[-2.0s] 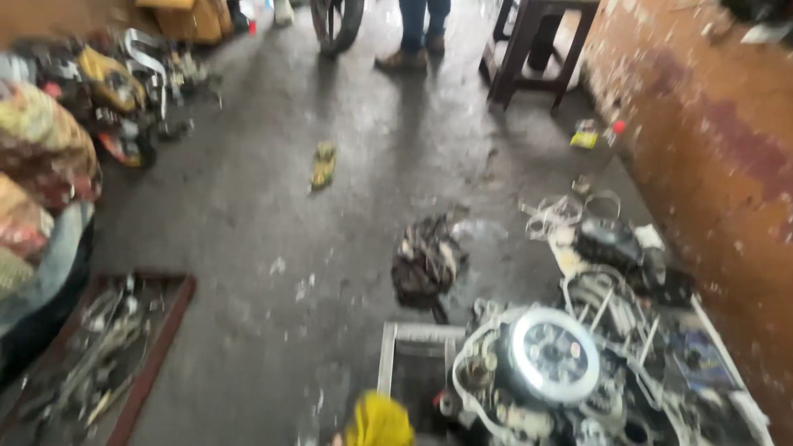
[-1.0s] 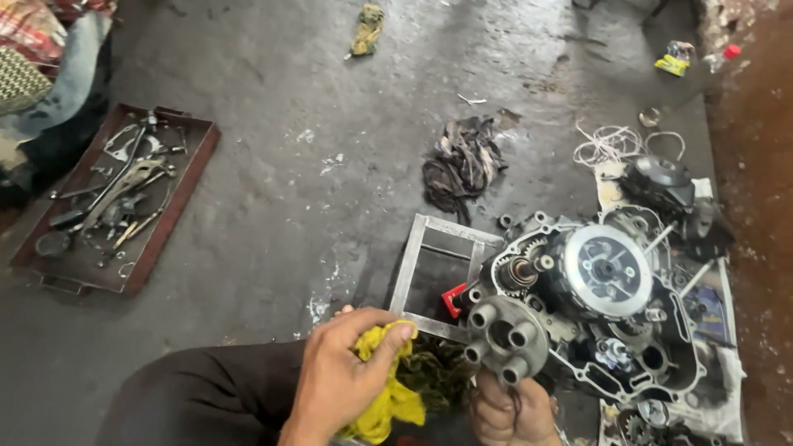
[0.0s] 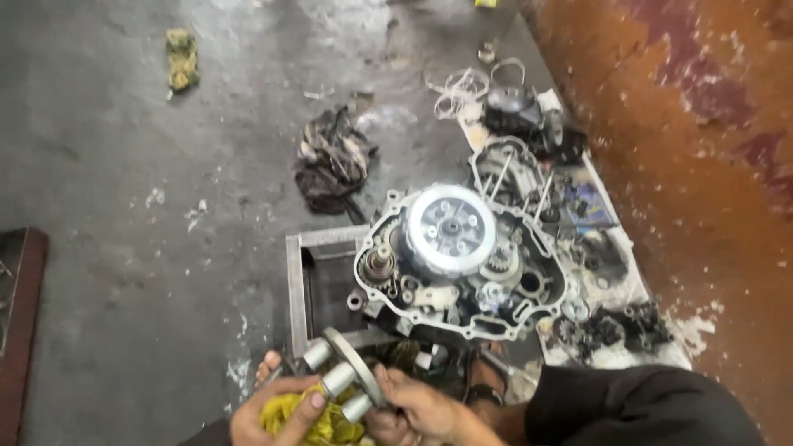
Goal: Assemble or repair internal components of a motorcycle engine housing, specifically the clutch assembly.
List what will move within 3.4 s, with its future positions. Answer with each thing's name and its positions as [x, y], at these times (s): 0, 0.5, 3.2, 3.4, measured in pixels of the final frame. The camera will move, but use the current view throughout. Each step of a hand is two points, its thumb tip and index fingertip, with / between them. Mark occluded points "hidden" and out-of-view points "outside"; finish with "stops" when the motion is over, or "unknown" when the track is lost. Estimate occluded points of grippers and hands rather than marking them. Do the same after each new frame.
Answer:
yellow cloth: [310, 419] [212, 426] [409, 410] [412, 410]
clutch holder tool with pinned disc and long handle: [347, 370] [321, 361] [444, 215] [447, 213]
left hand: [312, 399]/[305, 387] [171, 413]/[171, 399] [420, 411]/[411, 404] [421, 408]/[411, 397]
right hand: [382, 378]/[388, 417] [335, 393]/[343, 382] [473, 230]/[483, 253] [483, 230]/[492, 250]

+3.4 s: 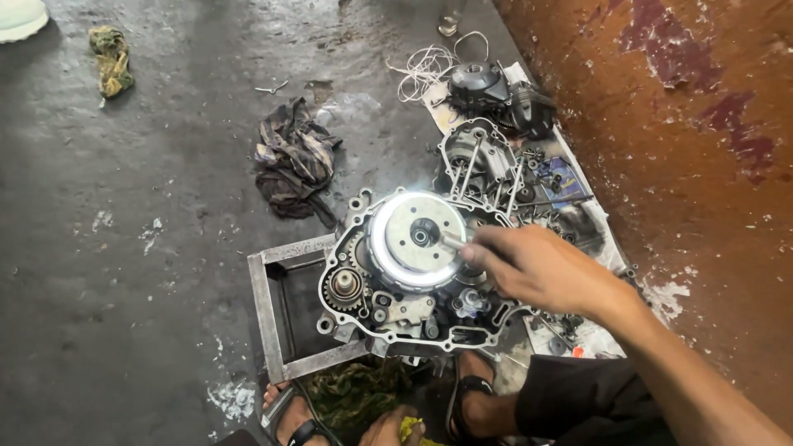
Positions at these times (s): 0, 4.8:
right hand: [465, 251]/[479, 268] outside

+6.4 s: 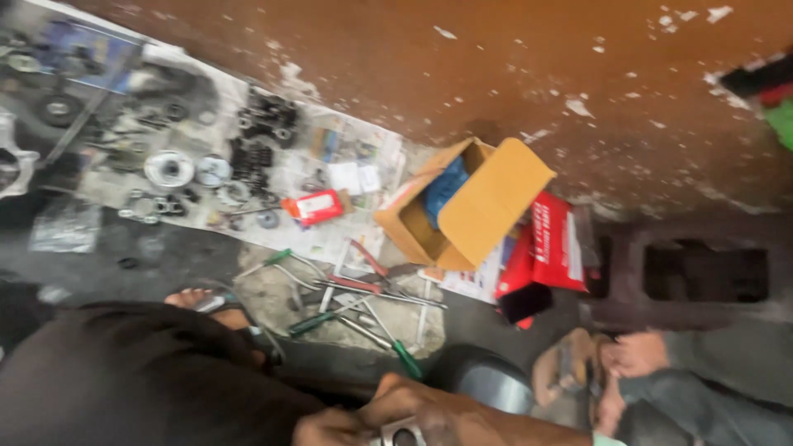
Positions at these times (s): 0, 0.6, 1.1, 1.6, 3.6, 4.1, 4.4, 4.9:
socket wrench with long steel bar: [396, 432] [295, 378] [346, 414] [404, 359] outside outside outside outside
left hand: [347, 427]/[342, 433] [241, 379]/[249, 372] [314, 399]/[312, 395] [319, 397]/[318, 388] unknown
right hand: [410, 435]/[364, 431] [479, 294]/[511, 303] unknown

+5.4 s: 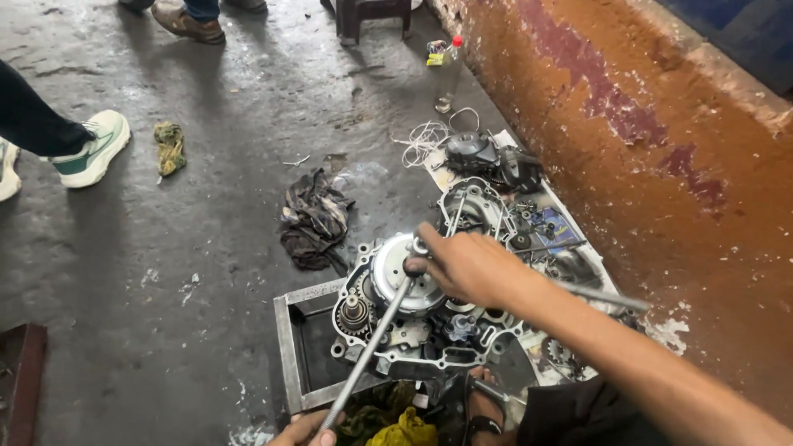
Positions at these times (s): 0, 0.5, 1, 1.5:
clutch holder tool with pinned disc and long handle: [413, 269] [411, 300] [411, 300] [434, 294]
socket wrench with long steel bar: [539, 278] [414, 258] [427, 259] [512, 310]
left hand: [326, 428]/[328, 414] [410, 291]/[401, 254] [425, 276]/[412, 263] [440, 280]/[433, 256]
right hand: [412, 264]/[429, 245] [418, 283]/[424, 254] [430, 286]/[436, 253] [567, 335]/[560, 347]

